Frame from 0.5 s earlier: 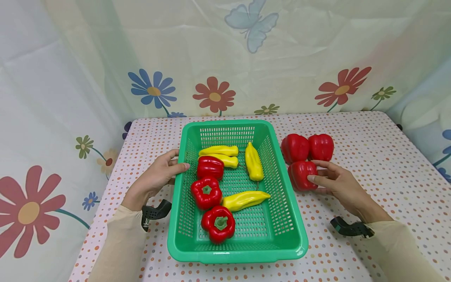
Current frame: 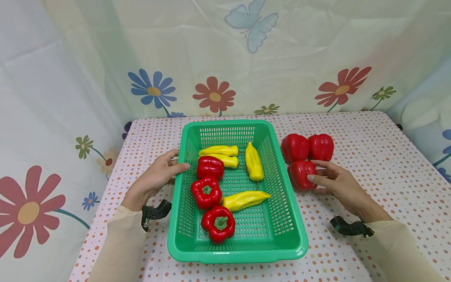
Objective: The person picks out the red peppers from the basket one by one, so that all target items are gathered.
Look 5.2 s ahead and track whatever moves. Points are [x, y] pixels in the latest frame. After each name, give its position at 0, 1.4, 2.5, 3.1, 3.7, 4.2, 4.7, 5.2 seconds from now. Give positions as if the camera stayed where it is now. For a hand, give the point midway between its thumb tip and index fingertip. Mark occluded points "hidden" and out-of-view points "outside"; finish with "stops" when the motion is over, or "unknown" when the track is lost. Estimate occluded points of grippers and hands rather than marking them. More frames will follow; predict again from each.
red bell pepper: [218, 224] [218, 224] [218, 224] [218, 224] [217, 225] [222, 226] [231, 227] [235, 227]
right hand: [318, 168] [325, 159] [268, 168] [236, 213] [224, 223] [226, 226] [236, 219] [240, 218]

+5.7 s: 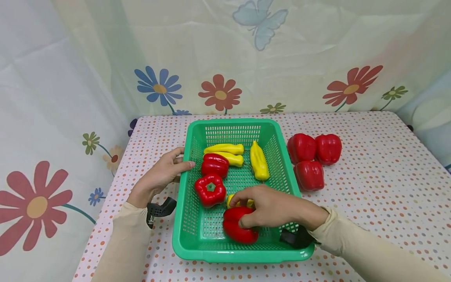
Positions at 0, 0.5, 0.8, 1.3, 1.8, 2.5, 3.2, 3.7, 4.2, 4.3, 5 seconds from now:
red bell pepper: [240, 225] [246, 213] [253, 206] [262, 196] [277, 188] [305, 173] [337, 166] [345, 167] [344, 169] [342, 170] [340, 174]
right hand: [245, 216] [254, 204] [262, 196] [274, 187] [291, 178] [325, 164] [357, 159] [364, 161] [362, 164] [361, 165] [356, 167]

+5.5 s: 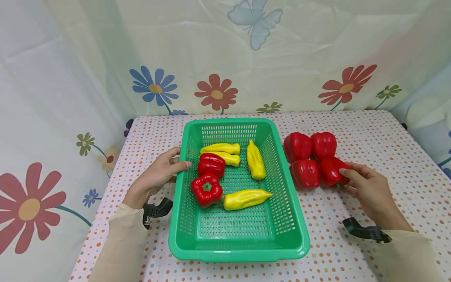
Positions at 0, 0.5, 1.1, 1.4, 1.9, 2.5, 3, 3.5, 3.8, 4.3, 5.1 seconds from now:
right hand: [350, 166] [349, 165] [351, 166] [350, 166] [350, 165] [349, 164] [350, 159] [337, 148] [313, 142] [248, 157] [216, 190]

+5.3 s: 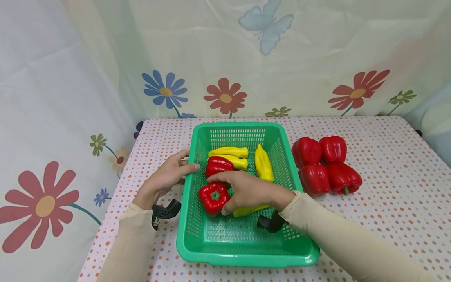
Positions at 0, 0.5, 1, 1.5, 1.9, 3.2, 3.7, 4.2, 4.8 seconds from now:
red bell pepper: [214, 197] [213, 192] [218, 189] [239, 184] [261, 180] [305, 179] [328, 187] [331, 196] [332, 206]
right hand: [224, 197] [222, 191] [228, 182] [250, 175] [273, 168] [322, 165] [344, 172] [346, 180] [346, 190]

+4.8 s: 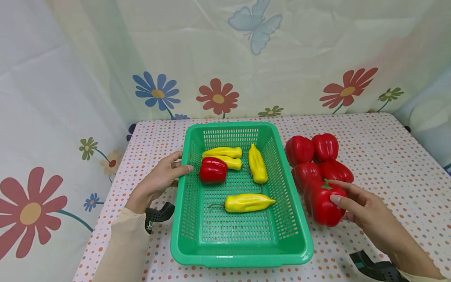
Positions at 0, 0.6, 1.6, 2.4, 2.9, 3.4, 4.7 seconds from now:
red bell pepper: [326, 204] [327, 211] [325, 217] [324, 218] [323, 218] stops
right hand: [339, 187] [341, 195] [339, 201] stops

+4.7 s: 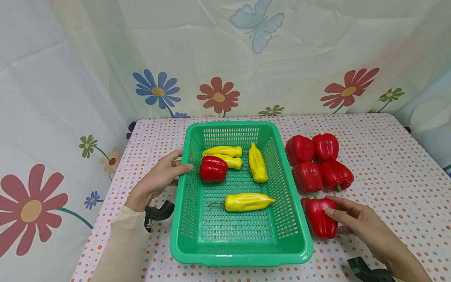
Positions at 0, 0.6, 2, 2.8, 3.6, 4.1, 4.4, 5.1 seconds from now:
red bell pepper: [321, 217] [313, 227] stops
red bell pepper: [213, 169] [213, 169] [213, 169] [212, 173] [213, 179] [215, 174] [221, 171] [236, 168]
right hand: [337, 202] [341, 199] [228, 156] [223, 166] [220, 172] [223, 167] [230, 166] [247, 162]

